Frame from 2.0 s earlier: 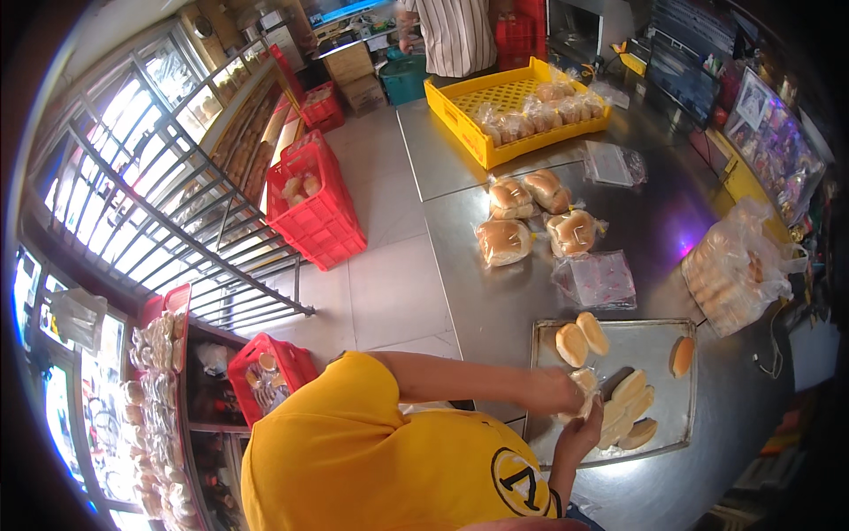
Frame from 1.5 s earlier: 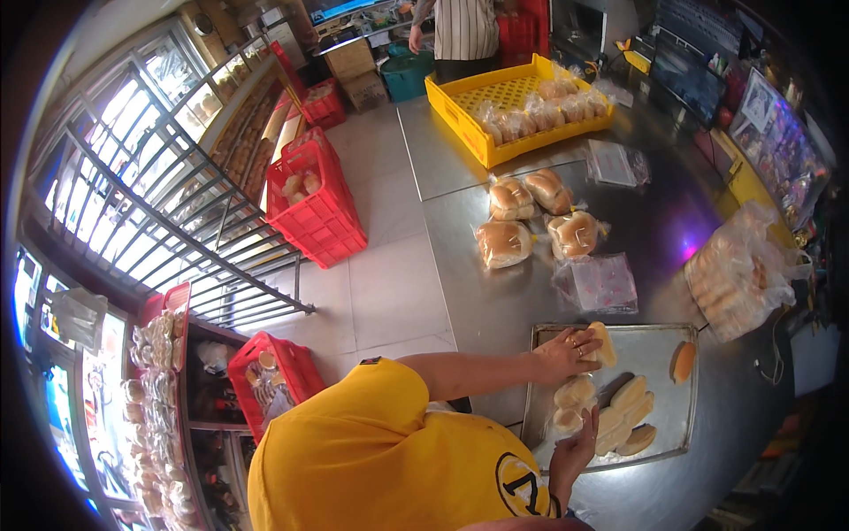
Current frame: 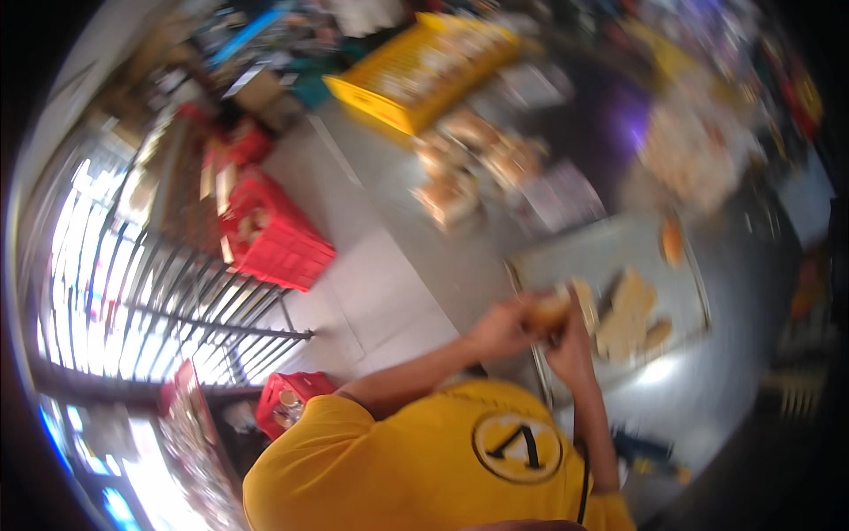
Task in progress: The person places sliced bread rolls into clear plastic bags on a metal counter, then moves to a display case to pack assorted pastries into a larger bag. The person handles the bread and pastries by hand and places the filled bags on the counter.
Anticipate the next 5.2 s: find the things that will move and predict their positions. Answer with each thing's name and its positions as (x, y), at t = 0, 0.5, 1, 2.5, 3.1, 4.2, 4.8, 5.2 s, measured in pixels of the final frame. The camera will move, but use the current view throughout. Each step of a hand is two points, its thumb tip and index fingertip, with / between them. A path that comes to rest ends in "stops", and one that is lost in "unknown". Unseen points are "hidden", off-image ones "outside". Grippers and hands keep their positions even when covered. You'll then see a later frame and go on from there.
clear plastic bag of bread rolls: (564, 323) (551, 316) (569, 315) (556, 321) (556, 328) (566, 348) (572, 346) (567, 331)
joined pair of bread rolls: (548, 313) (552, 294) (569, 309) (558, 306) (557, 313) hidden hidden hidden
left hand: (545, 329)/(548, 290) (559, 303)/(551, 288) (571, 319)/(570, 294) (553, 322)/(554, 295) (555, 325)/(559, 299) (593, 338)/(601, 298) (601, 329)/(607, 300) (621, 327)/(611, 299)
right hand: (548, 332)/(573, 285) (564, 336)/(573, 288) (571, 338)/(574, 284) (583, 320)/(578, 304) (592, 326)/(572, 314) (597, 336)/(603, 330) (587, 342)/(601, 340) (587, 337)/(612, 324)

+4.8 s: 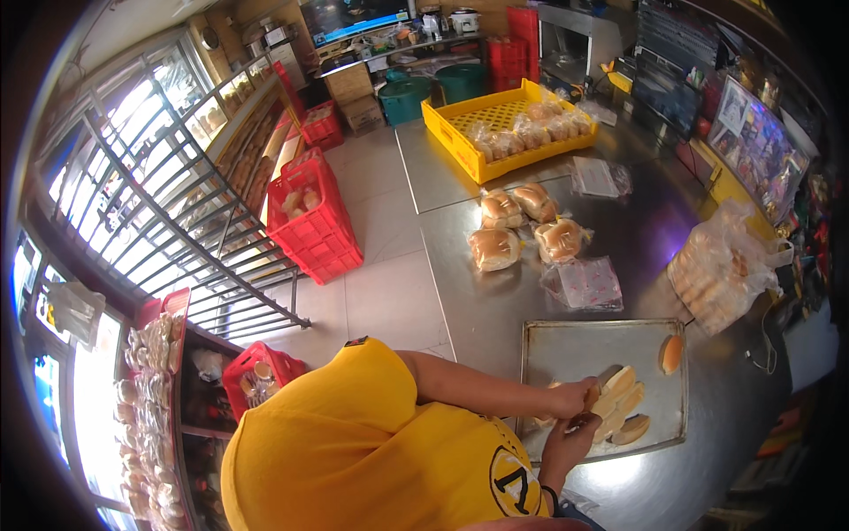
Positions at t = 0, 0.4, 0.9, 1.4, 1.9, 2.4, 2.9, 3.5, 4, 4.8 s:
clear plastic bag of bread rolls: (553, 414) (554, 399) (557, 399) (553, 411) (558, 399) (550, 397) (549, 388) (544, 393) (540, 384) (558, 381)
joined pair of bread rolls: hidden hidden hidden hidden (565, 400) (556, 392) hidden hidden hidden (558, 365)
left hand: (583, 407)/(597, 384) (603, 409)/(601, 384) (597, 403)/(594, 407) (548, 426)/(556, 420) (566, 393)/(572, 384) (554, 382)/(560, 369) (554, 403)/(559, 396) (536, 391)/(553, 383) (544, 372)/(562, 369) (551, 357)/(552, 352)
right hand: (569, 413)/(581, 416) (570, 409)/(596, 404) (591, 413)/(591, 420) (580, 404)/(577, 412) (589, 406)/(590, 403) (573, 406)/(582, 396) (559, 388)/(577, 371) (571, 381)/(584, 370) (560, 380)/(579, 365) (556, 402)/(582, 388)

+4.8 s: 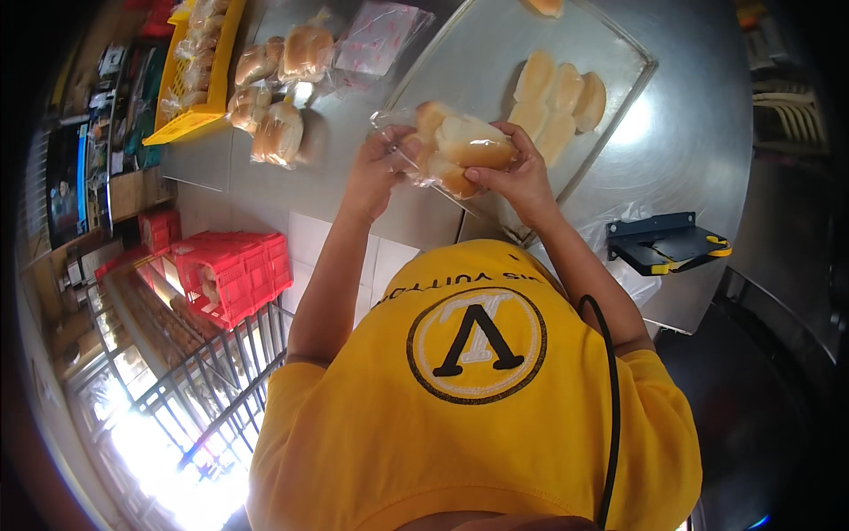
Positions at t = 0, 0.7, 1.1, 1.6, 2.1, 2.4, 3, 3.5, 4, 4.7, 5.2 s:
clear plastic bag of bread rolls: (451, 150) (497, 162) (521, 156) (466, 111) (461, 161) (458, 143) (473, 123) (443, 109) (439, 114) (430, 133) (434, 141)
joined pair of bread rolls: (431, 139) (388, 124) (427, 115) (417, 100) (438, 116) (450, 126) (422, 140) (406, 160) (447, 177) (415, 188) (426, 206)
left hand: (415, 142)/(415, 133) (365, 124)/(372, 122) (420, 117)/(400, 95) (409, 111)/(389, 82) (451, 140)/(453, 114) (452, 143)/(439, 105) (422, 158)/(428, 124) (396, 170)/(398, 133) (434, 188)/(441, 163) (404, 194)/(408, 166) (412, 212)/(422, 183)
right hand: (470, 175)/(485, 126) (500, 188)/(518, 132) (527, 182)/(527, 132) (456, 146)/(506, 96) (434, 128)/(419, 94) (455, 93)/(443, 86) (484, 184)/(486, 181) (461, 115)/(460, 105) (457, 114)/(443, 117) (471, 126)/(441, 117) (453, 125)/(452, 111)

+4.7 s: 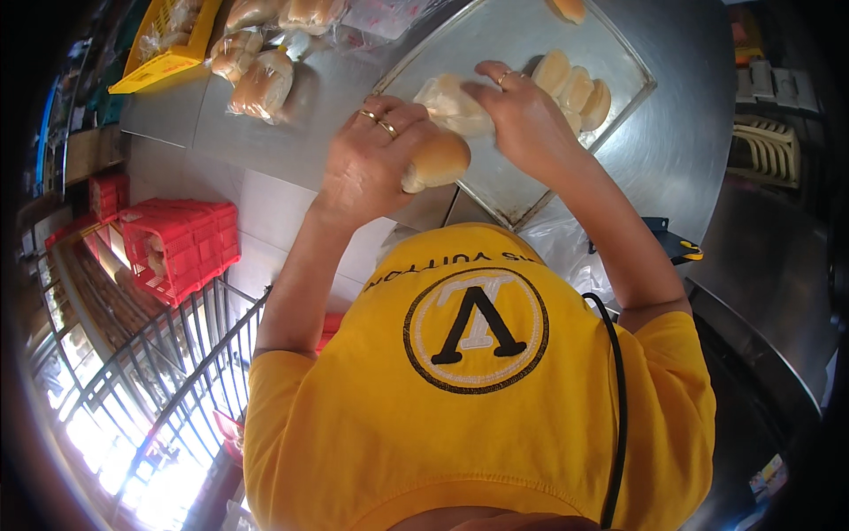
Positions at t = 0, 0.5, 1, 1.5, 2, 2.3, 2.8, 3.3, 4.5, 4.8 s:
clear plastic bag of bread rolls: (452, 104) (453, 112) (458, 92) (526, 135) (530, 122) (519, 94) (458, 99) (418, 139) (440, 104) (449, 109)
joined pair of bread rolls: (432, 157) (441, 178) (451, 131) (476, 106) (496, 87) (507, 77) (457, 94) (411, 145) (427, 93) (437, 92)
left hand: (415, 162)/(433, 131) (420, 182)/(444, 152) (443, 142)/(444, 101) (509, 110)/(510, 89) (518, 119)/(531, 107) (518, 93)/(511, 60) (446, 110)/(444, 97) (410, 143)/(412, 122) (440, 103)/(436, 82) (456, 107)/(453, 81)
right hand: (496, 104)/(467, 89) (477, 100)/(476, 86) (478, 123)/(458, 70) (521, 108)/(506, 53) (551, 117)/(527, 55) (533, 111)/(511, 48) (455, 141)/(415, 92) (450, 133)/(438, 95) (481, 84)/(466, 88) (495, 88)/(471, 77)

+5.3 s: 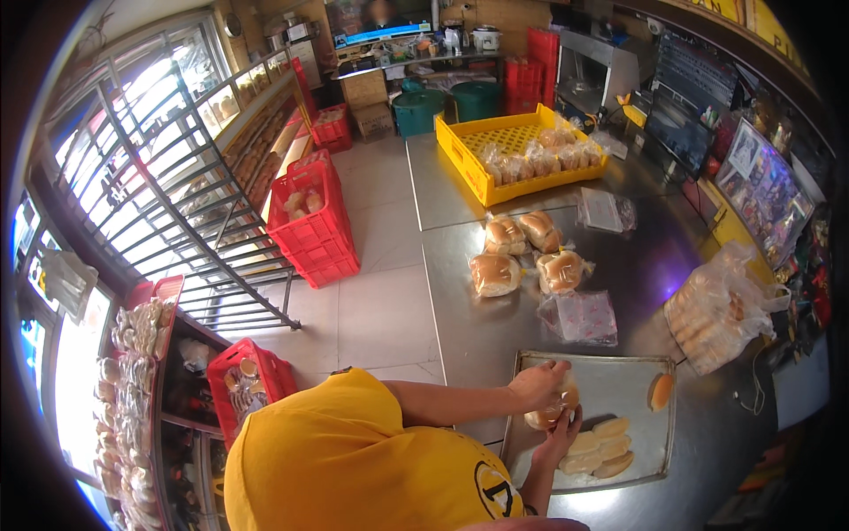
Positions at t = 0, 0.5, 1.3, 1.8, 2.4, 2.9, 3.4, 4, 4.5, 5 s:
clear plastic bag of bread rolls: (552, 405) (548, 413) (556, 424) (560, 420) (573, 417) (569, 415) (574, 416) (563, 416) (572, 433) (563, 434)
golden oblong bread roll: (613, 465) (613, 465) (613, 465) (613, 465) (615, 463) (635, 447) (587, 391) (606, 382) hidden hidden
left hand: (561, 400)/(565, 371) (556, 406)/(575, 386) (562, 433)/(557, 428) (573, 421)/(582, 416) (555, 412)/(563, 412) (548, 422)/(575, 416) (581, 396)/(594, 373) (608, 377)/(626, 372) (560, 423)/(571, 420) (554, 434)/(552, 428)
right hand: (570, 412)/(579, 403) (568, 407)/(583, 397) (580, 414)/(580, 415) (616, 403)/(617, 401) (628, 458)/(644, 461) (638, 445)/(648, 446) (599, 400)/(608, 396) (592, 426)/(599, 404) (580, 432)/(593, 398) (574, 433)/(585, 402)

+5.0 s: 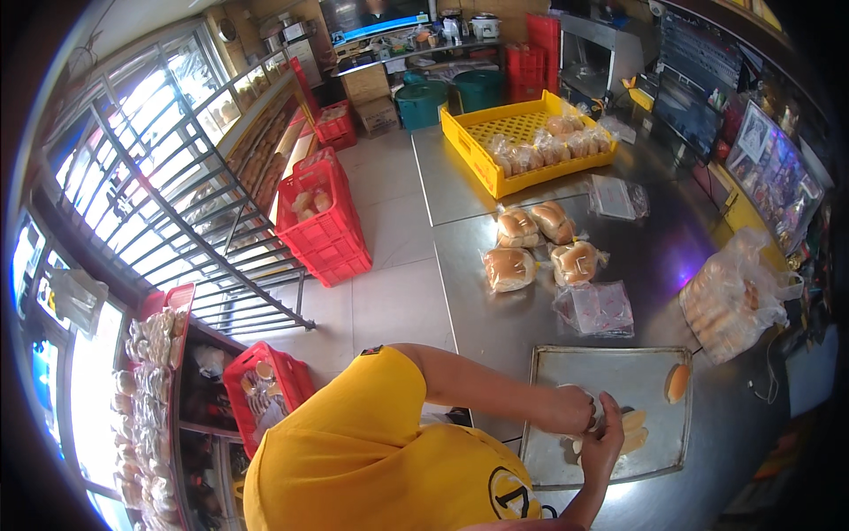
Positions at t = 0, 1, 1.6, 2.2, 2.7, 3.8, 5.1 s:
clear plastic bag of bread rolls: (581, 431) (571, 418) (560, 422) (563, 432) (555, 444) (617, 452) (575, 521)
left hand: (572, 431)/(570, 425) (571, 408)/(577, 403) (567, 402)/(579, 390) (582, 426)/(588, 415) (594, 447)/(603, 442) (605, 471)/(645, 415) (579, 523)/(592, 515)
right hand: (593, 430)/(604, 399) (582, 429)/(600, 423) (585, 426)/(591, 430) (589, 425)/(596, 438) (578, 431)/(593, 421) (655, 470)/(645, 447) outside

